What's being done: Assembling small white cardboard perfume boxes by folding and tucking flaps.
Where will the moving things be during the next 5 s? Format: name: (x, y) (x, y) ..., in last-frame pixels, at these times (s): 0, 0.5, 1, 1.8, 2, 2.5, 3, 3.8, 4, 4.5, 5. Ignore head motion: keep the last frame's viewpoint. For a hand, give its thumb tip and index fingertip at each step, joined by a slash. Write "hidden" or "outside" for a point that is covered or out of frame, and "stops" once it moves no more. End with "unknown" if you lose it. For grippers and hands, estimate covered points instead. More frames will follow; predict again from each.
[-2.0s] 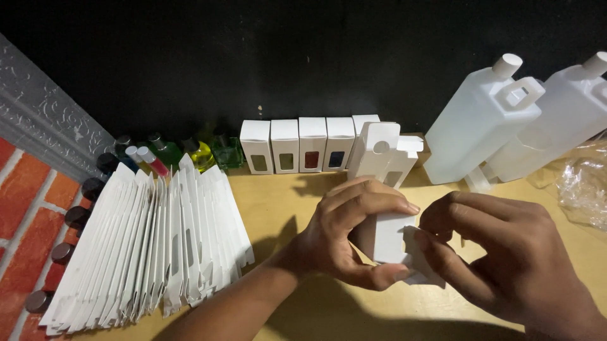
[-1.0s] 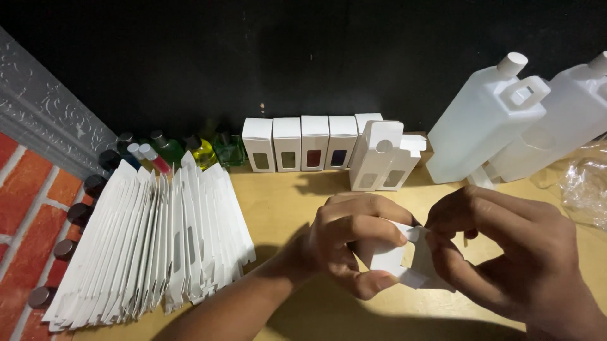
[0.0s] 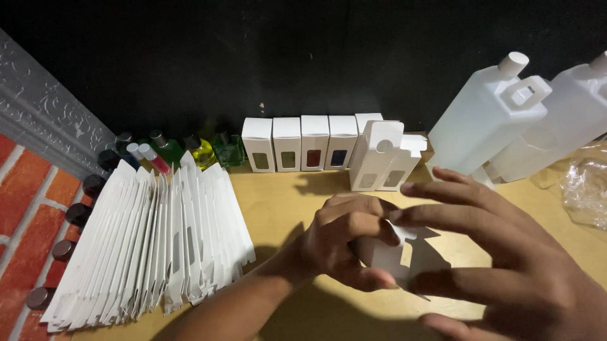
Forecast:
white cardboard perfume box with window: (396, 254) (402, 259) (401, 254) (401, 254) (399, 252) (397, 251) (398, 255) (406, 264) (407, 269) (400, 235) (396, 235)
left hand: (392, 285)/(390, 237) (406, 273)/(400, 248) (406, 267)/(408, 234) (401, 270)/(390, 248) (392, 264)/(386, 235) (389, 255)/(384, 227) (380, 247)/(387, 229) (414, 326)/(409, 274) (417, 324)/(410, 279) (417, 269)/(393, 217) (395, 242)/(387, 250)
right hand: (423, 327)/(415, 289) (425, 244)/(436, 227) (433, 229)/(435, 232) (426, 240)/(423, 227) (415, 267)/(413, 242) (412, 274)/(413, 241) (424, 266)/(410, 248) (439, 285)/(429, 264) (439, 294)/(425, 275) (435, 289)/(438, 235) (421, 257)/(422, 223)

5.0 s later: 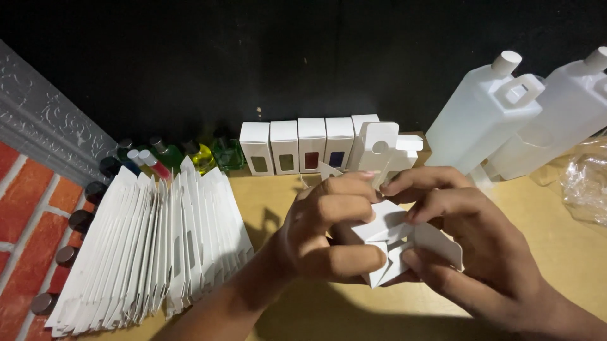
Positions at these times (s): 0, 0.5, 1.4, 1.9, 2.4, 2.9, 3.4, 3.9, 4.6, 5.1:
white cardboard perfume box with window: (387, 237) (391, 239) (399, 271) (400, 274) (395, 245) (395, 252) (394, 255) (396, 259) (396, 258) (392, 232)
left hand: (387, 244)/(378, 252) (397, 253)/(378, 233) (408, 334)/(391, 262) (404, 334)/(392, 262) (405, 297)/(391, 225) (406, 311)/(404, 238) (405, 313)/(398, 237) (411, 317)/(404, 244) (413, 309)/(412, 247) (387, 269)/(402, 196)
right hand: (413, 258)/(412, 225) (422, 257)/(411, 211) (435, 324)/(423, 273) (445, 322)/(433, 273) (444, 266)/(438, 243) (415, 274)/(416, 245) (417, 286)/(415, 248) (410, 273)/(432, 271) (413, 255)/(402, 196) (434, 260)/(418, 178)

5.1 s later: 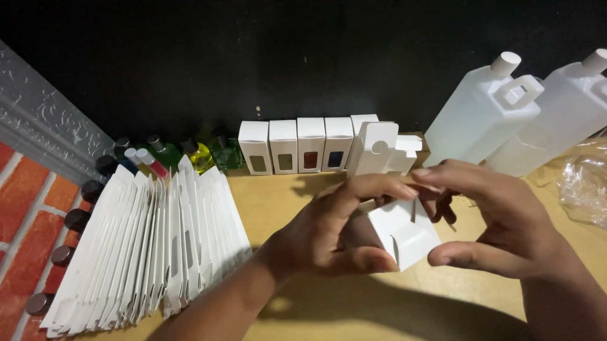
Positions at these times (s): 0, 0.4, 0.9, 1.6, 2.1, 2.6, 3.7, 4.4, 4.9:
white cardboard perfume box with window: (395, 231) (386, 239) (396, 266) (390, 218) (383, 236) (382, 242) (389, 235) (391, 251) (379, 218)
left hand: (390, 268)/(405, 195) (401, 277)/(393, 205) (416, 306)/(406, 244) (372, 172)/(384, 148) (396, 269)/(409, 186) (378, 293)/(413, 167) (373, 226)/(415, 183) (379, 247)/(409, 186) (365, 206)/(379, 172)
right hand: (436, 260)/(420, 178) (412, 273)/(390, 190) (428, 267)/(371, 207) (423, 188)/(402, 151) (396, 170)/(390, 191) (414, 273)/(398, 182) (423, 259)/(400, 215) (409, 252)/(395, 228) (394, 248)/(378, 207)

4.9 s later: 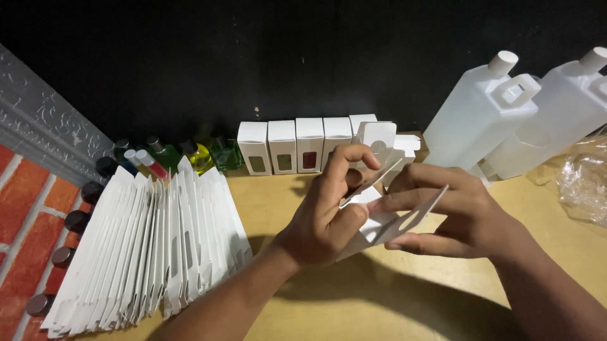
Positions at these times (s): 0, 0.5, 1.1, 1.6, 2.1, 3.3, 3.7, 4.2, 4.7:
white cardboard perfume box with window: (375, 218) (361, 222) (429, 187) (436, 168) (435, 164) (445, 163) stops
left hand: (361, 206)/(375, 172) (356, 208)/(376, 130) (347, 190)/(333, 152) (368, 198)/(347, 160) (378, 200)/(356, 164) (378, 201)/(357, 160) (380, 206)/(357, 166) (387, 205)/(361, 162) (389, 205)/(362, 161)
right hand: (390, 248)/(374, 207) (388, 245)/(380, 155) (449, 205)/(443, 168) (444, 186)/(444, 166) (434, 185)/(440, 182) (423, 200)/(432, 197) (426, 197)/(431, 193) (431, 191)/(437, 189) (430, 191)/(436, 190)

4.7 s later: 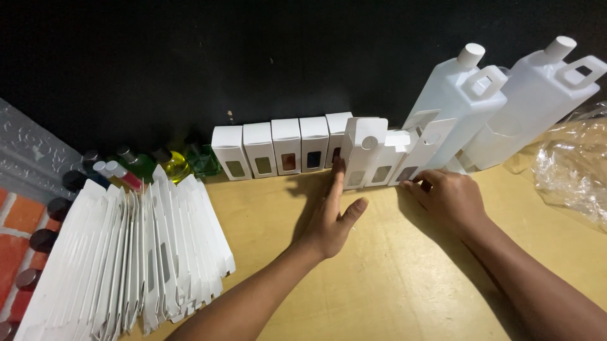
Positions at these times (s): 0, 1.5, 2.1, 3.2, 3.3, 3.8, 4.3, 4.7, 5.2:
white cardboard perfume box with window: (417, 156) (405, 170) stops
stack of flat white box blanks: (125, 260) (125, 260) (125, 260) (125, 260) (131, 261) (142, 260) (127, 275) (79, 285) (66, 285)
left hand: (367, 202)/(340, 159) (367, 215)/(354, 174) (408, 252)/(405, 256) unknown
right hand: (410, 185)/(416, 184) (398, 195)/(415, 187) (242, 262)/(236, 245) (230, 246)/(228, 234) (235, 241)/(235, 239) (258, 214)/(257, 213) (229, 241)/(232, 233) (183, 265)/(183, 251) (149, 269)/(144, 264)

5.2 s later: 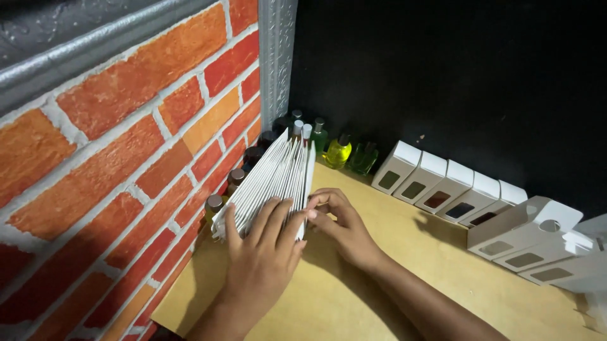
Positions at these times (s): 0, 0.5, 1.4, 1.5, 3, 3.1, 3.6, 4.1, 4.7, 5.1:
yellow perfume bottle: (339, 152) (339, 152) (339, 152) (339, 152) (339, 152) (339, 152) (339, 152) (338, 151) (335, 152) (327, 160)
left hand: (303, 240)/(305, 214) (304, 236)/(313, 223) (318, 255)/(319, 250) (323, 262)/(324, 256) (326, 269)/(308, 234) (327, 269)/(307, 235) (338, 278)/(327, 239) (335, 275)/(317, 234) stops
right hand: (312, 212)/(307, 207) (308, 220)/(309, 194) (308, 225)/(305, 190) (309, 223)/(305, 190) (316, 213)/(303, 189) (317, 213)/(304, 190) (324, 211)/(308, 186) (349, 148)/(346, 122) (340, 148)/(337, 138) (329, 154)/(325, 146)

